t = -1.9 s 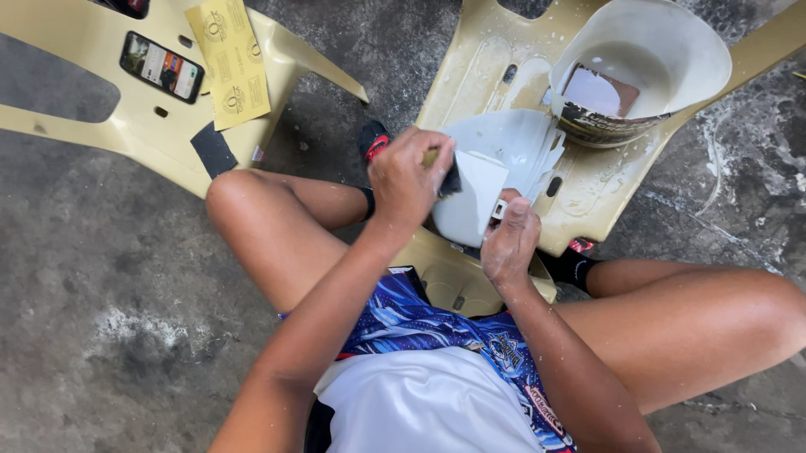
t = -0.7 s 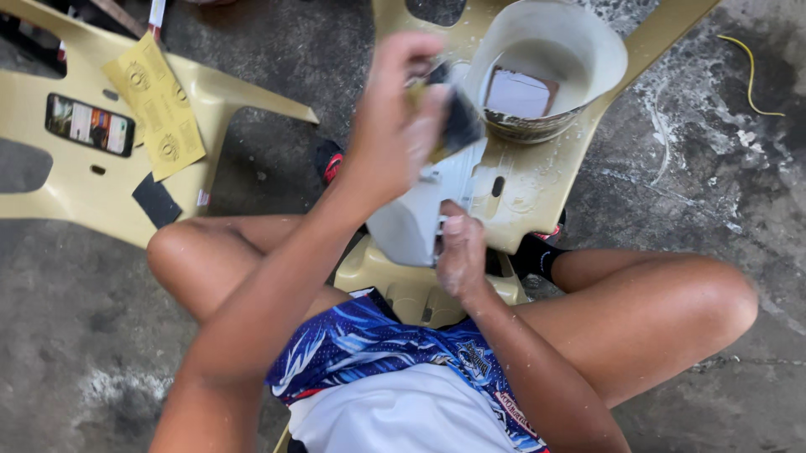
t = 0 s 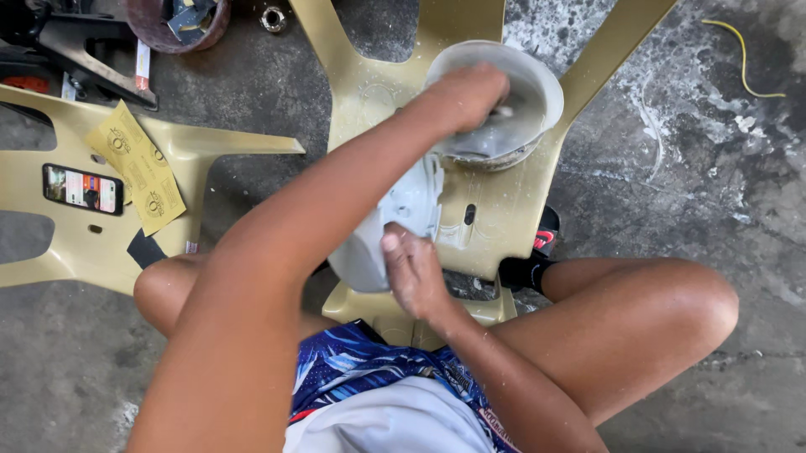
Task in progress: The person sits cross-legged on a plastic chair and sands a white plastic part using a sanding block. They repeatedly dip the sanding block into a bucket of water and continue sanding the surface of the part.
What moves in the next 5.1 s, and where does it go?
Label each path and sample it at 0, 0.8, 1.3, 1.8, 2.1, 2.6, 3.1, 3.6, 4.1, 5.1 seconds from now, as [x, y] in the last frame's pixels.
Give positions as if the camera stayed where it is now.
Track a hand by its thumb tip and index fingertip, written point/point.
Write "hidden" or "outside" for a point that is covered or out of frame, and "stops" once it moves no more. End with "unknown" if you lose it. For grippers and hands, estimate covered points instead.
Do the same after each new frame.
white curved plastic part: [384, 229] [419, 186] [409, 192] [414, 208] [420, 208] [428, 201] [427, 206] [422, 205] [430, 198] [431, 204]
black and yellow sanding block: [499, 109] [412, 215] [431, 242] [381, 193] [383, 196] [407, 212] [374, 189] [379, 191] [409, 213] [387, 186]
left hand: [501, 98]/[509, 96] [419, 218]/[409, 208] [429, 250]/[434, 236] [388, 211]/[388, 198] [389, 227]/[401, 211] [394, 225]/[409, 212] [377, 217]/[391, 201] [383, 216]/[398, 204] [406, 243]/[420, 229] [401, 225]/[412, 211]
right hand: [387, 234]/[385, 257] [477, 207]/[442, 198] [471, 217]/[436, 221] [466, 208]/[437, 218] [483, 207]/[452, 218] [488, 208]/[456, 215] [493, 203]/[462, 210] [497, 198]/[463, 210] [464, 195]/[441, 202] [473, 194]/[463, 213]

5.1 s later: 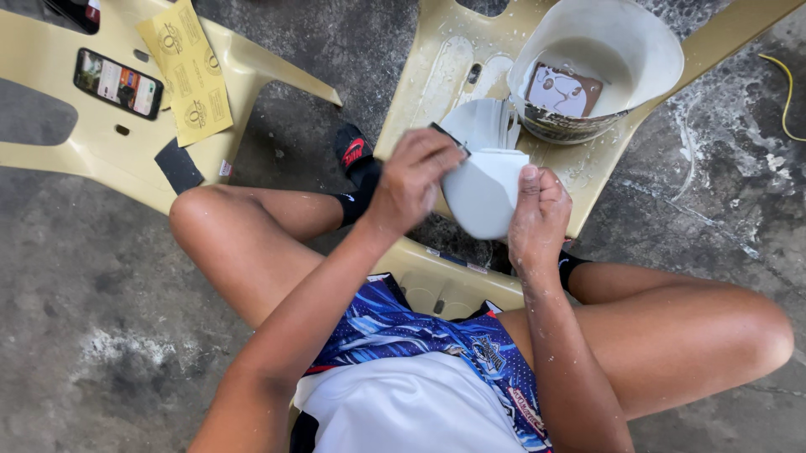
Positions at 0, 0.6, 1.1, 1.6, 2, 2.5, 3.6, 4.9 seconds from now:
white curved plastic part: [484, 170] [486, 164] [488, 157] [484, 159] [483, 159] [490, 153] stops
black and yellow sanding block: [448, 141] [450, 140] [479, 185] [451, 128] [460, 135] [467, 162] [479, 179] [471, 163]
left hand: [452, 183]/[469, 170] [449, 186]/[476, 175] [480, 206]/[496, 194] [444, 168]/[466, 150] [456, 170]/[471, 153] [462, 183]/[477, 170] [478, 201]/[496, 191] [470, 189]/[491, 175]

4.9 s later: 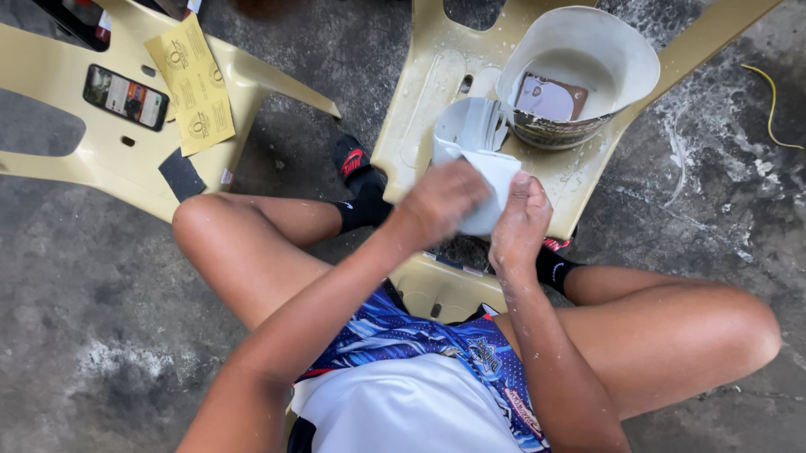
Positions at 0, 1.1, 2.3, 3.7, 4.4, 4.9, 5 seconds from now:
white curved plastic part: [481, 159] [469, 193] [487, 172] [499, 195] [479, 201] [454, 200] [451, 195]
black and yellow sanding block: [465, 169] [387, 181] [424, 164] [594, 215] [521, 205] [512, 188] [491, 198]
left hand: [464, 194]/[485, 180] [359, 157]/[383, 155] [430, 159]/[457, 148] [488, 245]/[500, 165] [491, 237]/[469, 210] [464, 247]/[435, 225] [463, 247]/[434, 226]
right hand: [522, 172]/[499, 179] [515, 164]/[513, 192] [526, 149]/[534, 161] [595, 219]/[620, 229] [524, 231]/[522, 206] [511, 238]/[502, 195] [507, 243]/[497, 200]

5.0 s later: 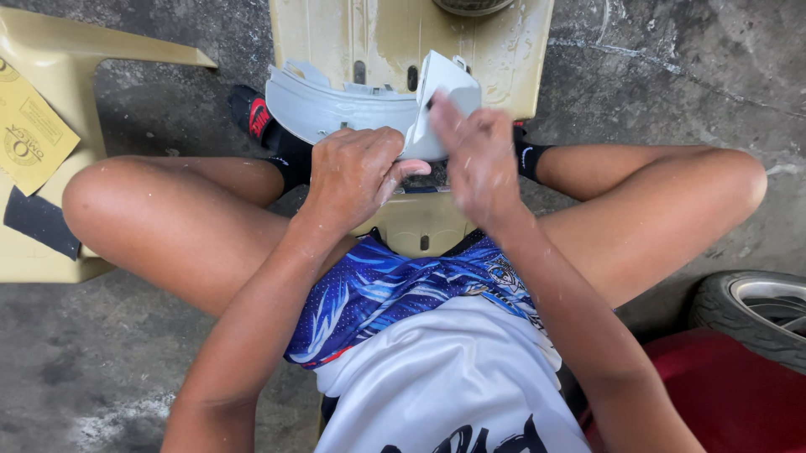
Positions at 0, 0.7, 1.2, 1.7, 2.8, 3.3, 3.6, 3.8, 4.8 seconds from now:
white curved plastic part: [393, 117] [392, 128] [388, 126] [393, 119] [394, 134] [399, 131] stops
black and yellow sanding block: [435, 103] [455, 79] [429, 136] [419, 153] [454, 96] [453, 108] [471, 91] [432, 163] [451, 118]
left hand: [428, 172]/[387, 160] [432, 181]/[383, 172] [432, 180]/[383, 171] [430, 177]/[386, 168] [429, 188]/[395, 173] [433, 186]/[398, 173] [435, 193]/[401, 178] [435, 190]/[403, 174] [432, 193]/[397, 179]
right hand: [467, 148]/[443, 104] [476, 142]/[438, 102] [474, 159]/[431, 138] [473, 161]/[428, 139] [491, 146]/[450, 119] [485, 149]/[441, 128] [495, 149]/[455, 131] [485, 169]/[436, 150] [473, 159]/[439, 143]

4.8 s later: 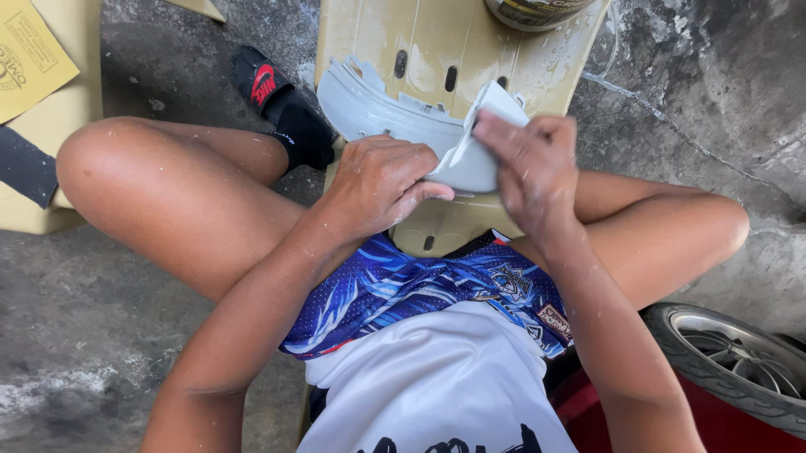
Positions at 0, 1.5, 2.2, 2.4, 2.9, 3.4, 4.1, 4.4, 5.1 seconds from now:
black and yellow sanding block: [481, 125] [500, 127] [557, 90] [619, 93] [512, 144] [496, 141] [538, 114] [503, 130] [511, 118]
right hand: [492, 169]/[467, 148] [510, 171]/[482, 136] [573, 109]/[553, 87] [613, 109]/[617, 107] [499, 165]/[510, 137] [499, 163]/[482, 142] [546, 131]/[545, 124] [501, 159]/[484, 142] [512, 142]/[502, 129]

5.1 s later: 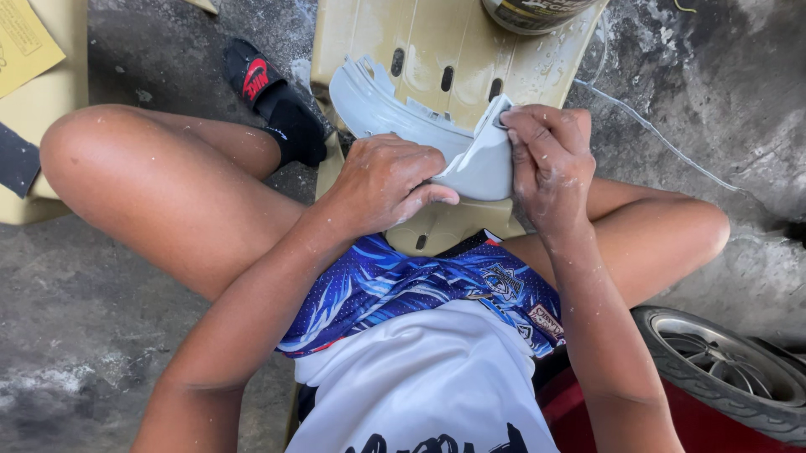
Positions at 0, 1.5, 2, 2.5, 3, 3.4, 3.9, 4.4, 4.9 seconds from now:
black and yellow sanding block: [505, 120] [461, 171] [497, 140] [460, 176] [500, 127] [473, 161] [493, 141] [458, 178] [496, 134]
right hand: [506, 144]/[497, 130] [476, 179]/[467, 166] [506, 165]/[487, 143] [482, 187]/[468, 169] [498, 150]/[487, 133] [487, 162]/[480, 144] [497, 164]/[480, 148] [478, 188]/[464, 178] [497, 157]/[485, 145]

